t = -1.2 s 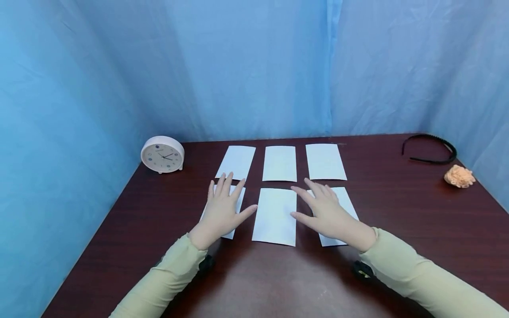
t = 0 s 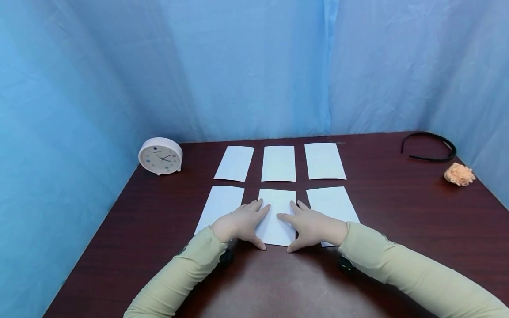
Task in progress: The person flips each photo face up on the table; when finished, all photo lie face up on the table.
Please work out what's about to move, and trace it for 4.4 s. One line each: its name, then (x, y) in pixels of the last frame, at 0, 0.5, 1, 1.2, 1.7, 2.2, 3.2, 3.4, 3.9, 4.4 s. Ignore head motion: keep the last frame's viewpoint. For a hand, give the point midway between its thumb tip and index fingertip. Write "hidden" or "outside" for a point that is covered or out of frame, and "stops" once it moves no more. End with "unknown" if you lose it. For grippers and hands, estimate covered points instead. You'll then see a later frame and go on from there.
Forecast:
sunset road photo: (276, 217) (276, 217) (276, 211) (277, 209) (274, 203) (269, 192) (280, 177) (283, 169) (289, 151) (282, 151)
left hand: (273, 224) (274, 226) (270, 224) (270, 223) (268, 222) (259, 199) (260, 174) (258, 171) stops
right hand: (287, 231) (287, 231) (291, 227) (291, 223) (289, 208) (292, 189) (302, 175) (304, 169) (308, 161) (300, 164)

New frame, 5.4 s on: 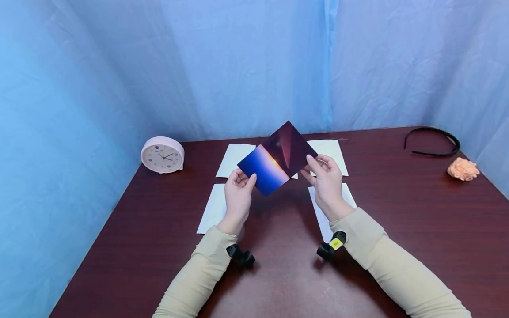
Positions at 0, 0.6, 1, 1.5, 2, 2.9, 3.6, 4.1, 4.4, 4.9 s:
sunset road photo: (277, 159) (273, 178) (270, 190) (268, 197) (266, 196) (274, 166) (274, 181) (275, 198) (276, 201) (277, 205)
left hand: (257, 174) (251, 184) (249, 186) (246, 187) (244, 175) (253, 172) (258, 179) (261, 191) (263, 194) (265, 202)
right hand: (314, 156) (316, 157) (307, 162) (299, 182) (298, 192) (299, 182) (296, 186) (295, 192) (296, 195) (298, 201)

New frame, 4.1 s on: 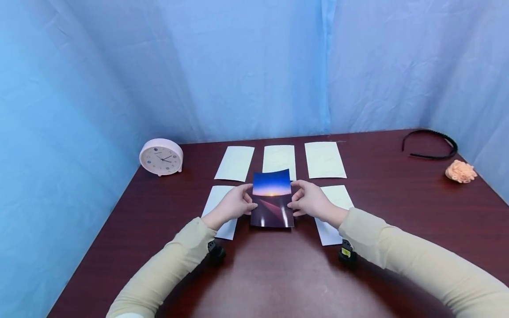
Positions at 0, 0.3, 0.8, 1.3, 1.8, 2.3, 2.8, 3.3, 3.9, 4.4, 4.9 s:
left hand: (260, 193) (261, 196) (263, 204) (263, 204) (263, 205) (265, 197) (280, 187) (316, 199) (342, 227) (337, 230) (338, 231)
right hand: (293, 194) (294, 196) (296, 203) (296, 206) (295, 207) (297, 199) (324, 191) (350, 206) (353, 219) (356, 221) (356, 226)

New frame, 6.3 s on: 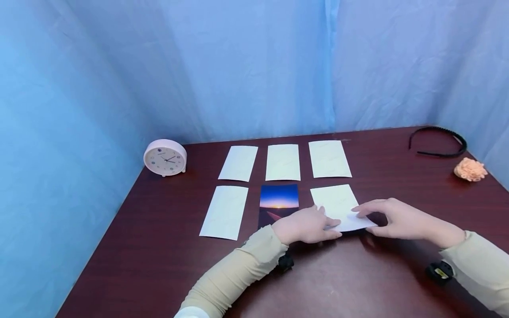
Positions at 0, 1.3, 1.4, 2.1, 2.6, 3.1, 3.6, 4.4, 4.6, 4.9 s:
pink photo of four silhouettes: (340, 208) (339, 183) (338, 180) (350, 156) (329, 147) (329, 156) (322, 176) (313, 205) stops
left hand: (344, 228) (321, 187) (322, 185) (317, 173) (311, 167) (305, 171) (295, 179) (289, 179) (292, 179) (290, 173)
right hand: (361, 220) (359, 175) (359, 176) (365, 159) (345, 158) (349, 155) (358, 154) (329, 191) (329, 197) (333, 203)

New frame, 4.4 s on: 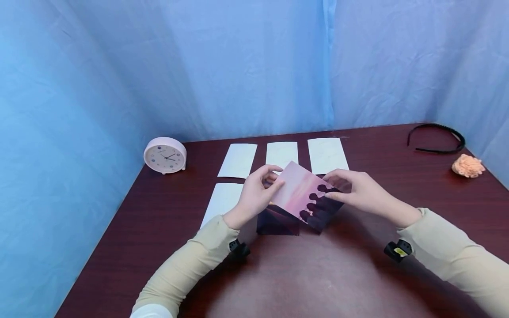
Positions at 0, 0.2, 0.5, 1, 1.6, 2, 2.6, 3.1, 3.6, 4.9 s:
pink photo of four silhouettes: (307, 197) (308, 196) (308, 198) (316, 178) (318, 177) (327, 186) (338, 201) (336, 204) stops
left hand: (287, 176) (290, 175) (288, 170) (290, 169) (301, 177) (309, 183) (324, 205) (320, 215) (320, 216) (301, 197)
right hand: (327, 188) (327, 194) (331, 199) (336, 188) (340, 181) (349, 188) (358, 204) (356, 210) (356, 211) (344, 203)

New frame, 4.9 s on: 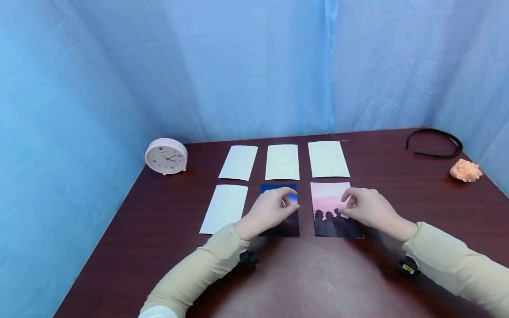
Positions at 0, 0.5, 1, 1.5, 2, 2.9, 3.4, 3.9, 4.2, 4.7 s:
white-backed photo: (224, 209) (224, 209) (224, 209) (224, 209) (224, 209) (224, 209) (224, 209) (227, 208) (229, 204) (222, 199)
left hand: (301, 199) (247, 198) (223, 211) (216, 220) (216, 220) (219, 219) (219, 221) (217, 218) (214, 219) (207, 200)
right hand: (344, 205) (288, 212) (245, 206) (233, 210) (236, 220) (237, 224) (239, 224) (238, 226) (236, 223) (236, 205)

